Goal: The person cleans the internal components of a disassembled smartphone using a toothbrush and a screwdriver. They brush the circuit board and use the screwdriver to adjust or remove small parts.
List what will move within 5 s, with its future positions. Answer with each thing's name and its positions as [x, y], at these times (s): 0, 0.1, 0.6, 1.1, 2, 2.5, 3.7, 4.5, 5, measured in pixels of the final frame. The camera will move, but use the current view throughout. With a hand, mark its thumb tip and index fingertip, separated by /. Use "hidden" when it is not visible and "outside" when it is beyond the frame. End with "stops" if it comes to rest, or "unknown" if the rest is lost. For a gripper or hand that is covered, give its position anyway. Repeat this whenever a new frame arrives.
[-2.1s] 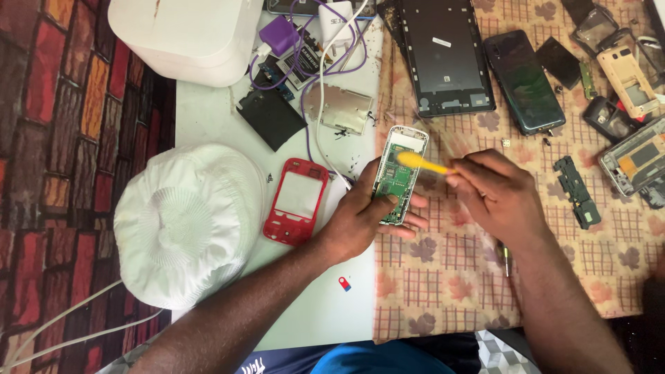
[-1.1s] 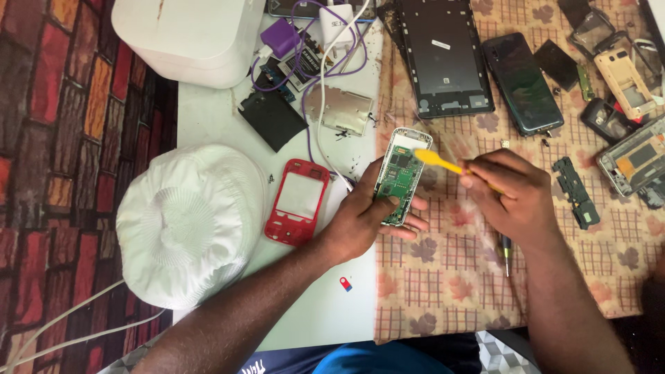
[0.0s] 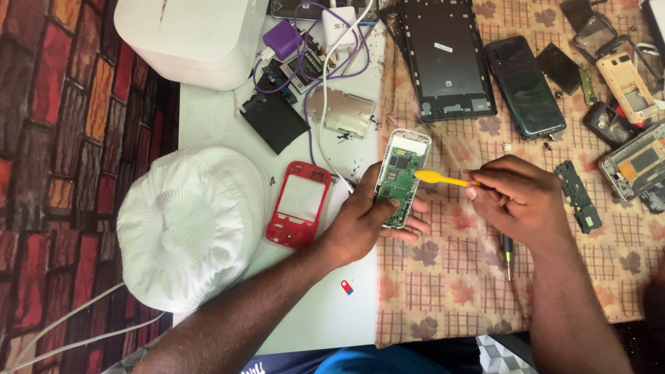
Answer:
yellow and purple toothbrush: [479, 185] [475, 186] [478, 181] [480, 178] [469, 196] [462, 190] [463, 196] [460, 186] [476, 188]
right hand: [469, 189]/[472, 173] [467, 189]/[470, 172] [468, 185]/[474, 172] [477, 178]/[479, 174] [464, 201]/[469, 189] [449, 193]/[455, 184] [450, 201]/[458, 186] [450, 189]/[456, 179] [466, 188]/[472, 177]

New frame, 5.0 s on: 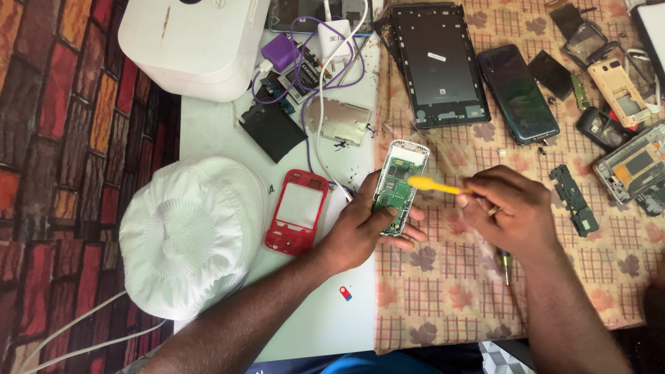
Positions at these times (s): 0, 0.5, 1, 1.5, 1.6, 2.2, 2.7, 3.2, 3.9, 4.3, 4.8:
opened white phone with green circuit board: [399, 188] [396, 187] [393, 183] [385, 178] [384, 178] [383, 178] [385, 177] [383, 178] [381, 177] [383, 179] [385, 184]
yellow and purple toothbrush: [471, 193] [465, 193] [465, 201] [454, 212] [450, 213] [458, 206] [439, 218] [444, 213] [437, 206] stops
left hand: [395, 205]/[400, 174] [394, 203]/[399, 173] [387, 200]/[392, 170] [381, 187]/[389, 169] [379, 185]/[389, 167] [378, 187]/[387, 167] [375, 181]/[390, 169] [374, 183]/[387, 165] [371, 181]/[386, 164] [355, 172]/[390, 167] [357, 169]/[397, 180]
right hand: [461, 193]/[467, 182] [458, 197]/[464, 184] [455, 207]/[461, 191] [446, 217]/[450, 203] [443, 220]/[446, 206] [446, 211]/[452, 200] [430, 226]/[431, 207] [433, 219]/[441, 210] [423, 210]/[431, 201] [429, 212]/[434, 196] [427, 207]/[436, 198]

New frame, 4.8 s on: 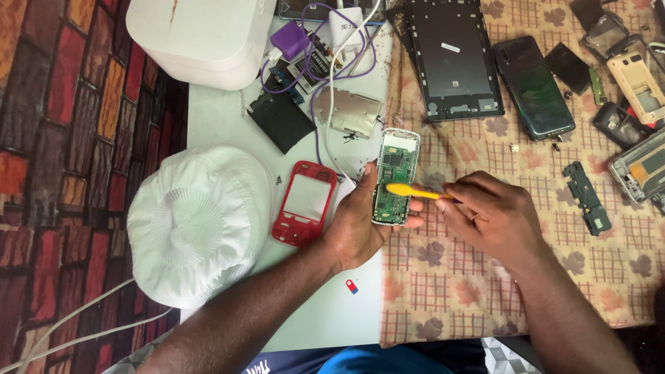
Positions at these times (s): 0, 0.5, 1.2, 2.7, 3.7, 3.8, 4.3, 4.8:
opened white phone with green circuit board: [395, 178] [397, 178] [401, 183] [346, 145] [413, 197] [410, 194] [404, 187] [397, 180]
yellow and purple toothbrush: [450, 197] [445, 203] [455, 193] [405, 178] stops
black and green screwdriver: [518, 261] [518, 261] [518, 261] [518, 261] [508, 219] [512, 199] [484, 225] [482, 228]
left hand: [367, 163]/[407, 174] [367, 165]/[410, 176] [371, 168]/[418, 185] [341, 163]/[351, 130] [406, 210]/[418, 174] [403, 208]/[414, 172] [403, 205]/[406, 168] [396, 200]/[398, 160]
right hand: [436, 202]/[446, 193] [435, 207]/[439, 198] [442, 198]/[451, 192] [416, 197]/[406, 171] [501, 200]/[510, 205] [516, 180]/[513, 184] [466, 230]/[471, 214] [452, 233]/[462, 219]

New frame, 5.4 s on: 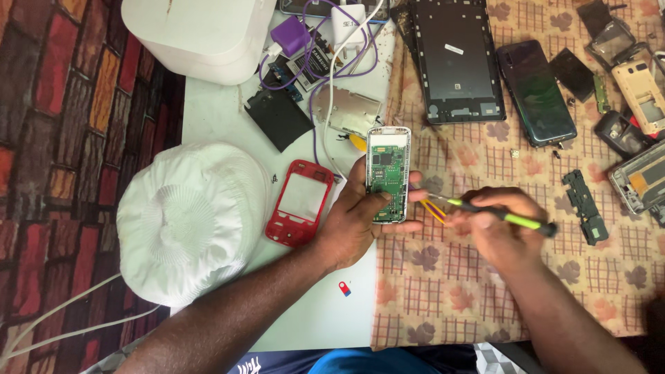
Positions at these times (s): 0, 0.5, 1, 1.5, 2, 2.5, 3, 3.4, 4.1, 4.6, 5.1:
opened white phone with green circuit board: [388, 176] [395, 180] [394, 182] [392, 182] [359, 165] [361, 166] [385, 175] [386, 176] [380, 177] [382, 177] [390, 180]
yellow and purple toothbrush: [399, 177] [399, 177] [399, 177] [399, 177] [399, 177] [399, 177] [399, 177] [416, 187] [472, 179] [466, 182] [458, 181]
black and green screwdriver: [492, 212] [476, 211] [474, 217] [475, 210] [462, 190] [456, 196] [453, 179] stops
left hand: [385, 195]/[385, 151] [393, 197]/[398, 161] [399, 202]/[398, 166] [396, 201]/[395, 165] [371, 180]/[365, 149] [373, 179]/[370, 152] [387, 198]/[386, 161] [385, 200]/[386, 165] [381, 199]/[382, 161] [384, 197]/[385, 161] [386, 203]/[391, 165]
right hand: [480, 219]/[478, 204] [454, 218]/[455, 202] [452, 224]/[451, 207] [458, 214]/[460, 195] [452, 208]/[441, 176] [455, 233]/[433, 183] [460, 202]/[442, 182] [425, 213]/[424, 191] [477, 203]/[471, 193] [472, 199]/[471, 184] [460, 195]/[462, 178]

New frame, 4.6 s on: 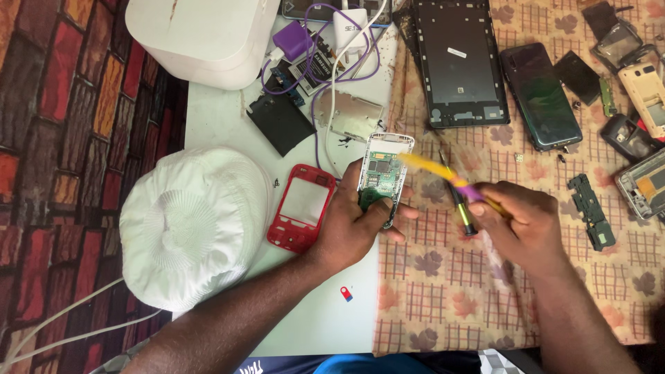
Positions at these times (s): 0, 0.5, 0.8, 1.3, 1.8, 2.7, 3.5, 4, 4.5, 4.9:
opened white phone with green circuit board: [384, 180] [392, 183] [394, 186] [399, 190] [402, 191] [393, 184] stops
yellow and purple toothbrush: [465, 188] [457, 187] [456, 186] [456, 189] [456, 189] [475, 185] [458, 193] [480, 199] [473, 199] [488, 183]
left hand: [386, 200]/[387, 164] [388, 206]/[393, 168] [391, 208]/[395, 168] [393, 211]/[399, 166] [398, 213]/[401, 170] [388, 206]/[393, 166] [390, 208]/[394, 166] [392, 209]/[393, 164] [390, 209]/[391, 162] [392, 207]/[394, 167]
right hand: [475, 203]/[473, 188] [463, 198]/[465, 181] [462, 197]/[462, 180] [463, 199]/[463, 184] [463, 200]/[464, 184] [482, 196]/[485, 180] [460, 204]/[465, 193] [482, 203]/[492, 188] [472, 204]/[482, 193] [484, 193]/[493, 184]

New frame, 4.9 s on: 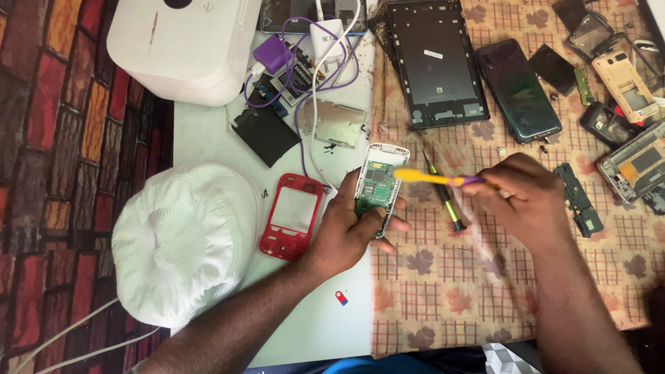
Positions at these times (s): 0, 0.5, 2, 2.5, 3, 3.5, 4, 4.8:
opened white phone with green circuit board: [379, 190] [387, 194] [388, 194] [393, 196] [383, 190] [377, 186] [378, 188] [381, 190]
yellow and purple toothbrush: [468, 181] [456, 193] [456, 196] [454, 193] [467, 184] [453, 200] [454, 199] [460, 198]
right hand: [469, 190]/[477, 180] [458, 197]/[470, 188] [453, 204]/[469, 196] [451, 203]/[459, 193] [461, 194]/[470, 191] [458, 202]/[463, 201] [453, 204]/[472, 206] [457, 208]/[471, 207]

